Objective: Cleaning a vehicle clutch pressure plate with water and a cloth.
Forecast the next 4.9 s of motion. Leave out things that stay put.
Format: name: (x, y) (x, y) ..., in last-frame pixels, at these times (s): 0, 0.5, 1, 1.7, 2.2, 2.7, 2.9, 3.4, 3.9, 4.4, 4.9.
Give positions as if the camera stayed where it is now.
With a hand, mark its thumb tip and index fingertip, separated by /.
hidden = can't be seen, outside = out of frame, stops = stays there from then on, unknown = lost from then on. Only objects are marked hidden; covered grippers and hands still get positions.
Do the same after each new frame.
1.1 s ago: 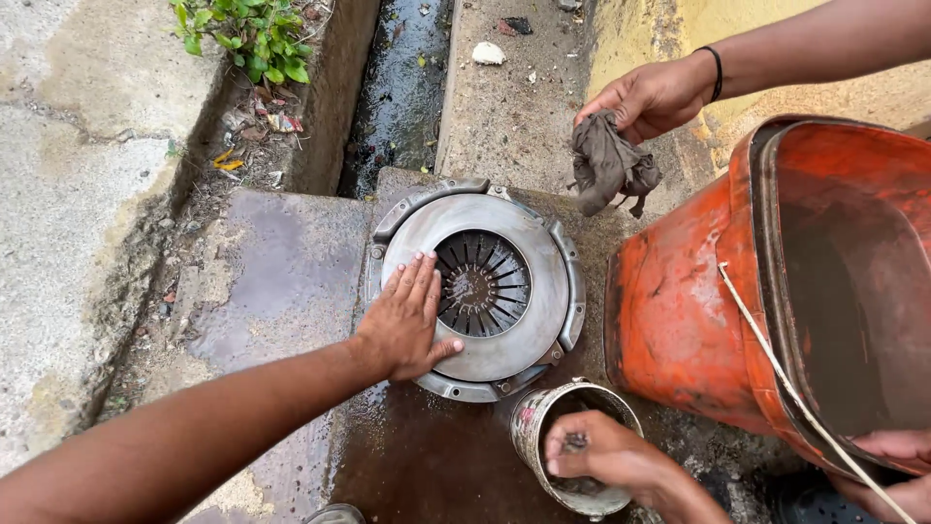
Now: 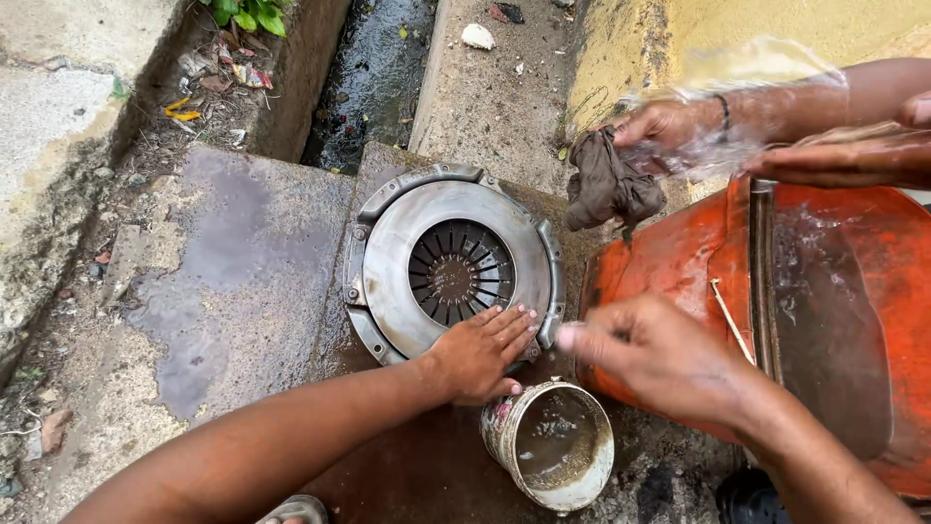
small dark scrubbing pad: hidden (536, 455) (513, 332) (425, 324) (437, 329) (392, 234) (392, 230) (427, 183) (422, 193) (516, 257) (522, 263)
left hand: (519, 388)/(527, 322) (421, 347)/(418, 311) (401, 307)/(369, 251) (351, 281)/(364, 255) (339, 258)/(352, 250) (327, 261)/(349, 259) (328, 264)/(350, 261) (333, 259)/(354, 258) (343, 263)/(358, 254) (361, 279)/(366, 266) (473, 342)/(461, 337)
right hand: (573, 321)/(622, 359) (544, 472)/(540, 468) (502, 355)/(504, 327) (426, 389)/(429, 321) (430, 390)/(428, 329) (395, 267)/(388, 228) (420, 263)/(378, 242) (426, 226)/(391, 217) (429, 210)/(413, 194) (540, 258)/(528, 250) (620, 252)/(618, 252)

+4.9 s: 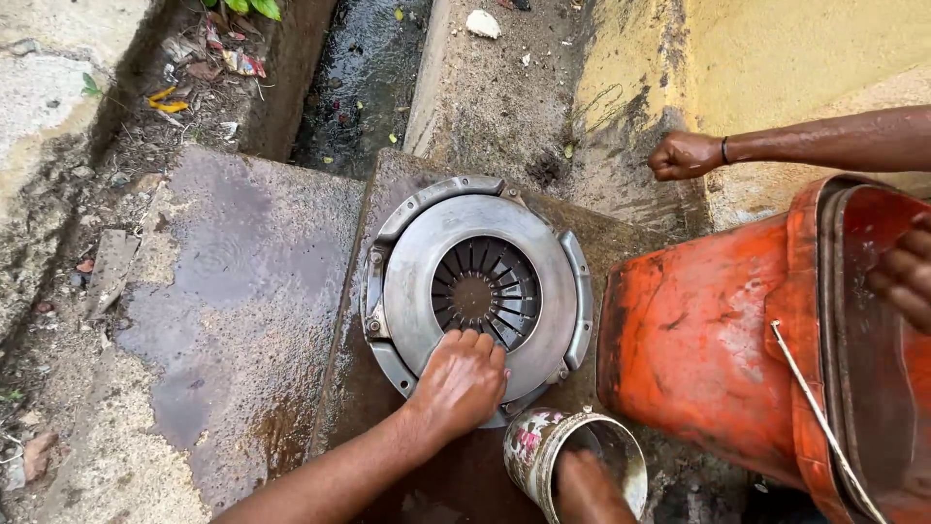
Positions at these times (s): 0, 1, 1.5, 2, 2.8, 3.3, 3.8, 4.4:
small dark scrubbing pad: (548, 286) (557, 296) (451, 208) (399, 248) (455, 377) (463, 417) hidden hidden
small white floral-print tub: (575, 463) (575, 463) (575, 463) (575, 463) (575, 463) (575, 463) (575, 463) (582, 498)
left hand: (498, 376)/(484, 369) (502, 380)/(484, 374) (502, 375)/(482, 368) (496, 394)/(491, 371) (464, 447)/(451, 438) (365, 359)/(354, 407) (514, 398)/(500, 360) (529, 396)/(495, 381)
right hand: (645, 270)/(643, 271) (498, 322)/(570, 295) (445, 235)/(463, 188) (414, 254)/(395, 248) (463, 372)/(442, 367) (485, 411)/(478, 400) (532, 480)/(534, 468) (575, 455)/(580, 454)

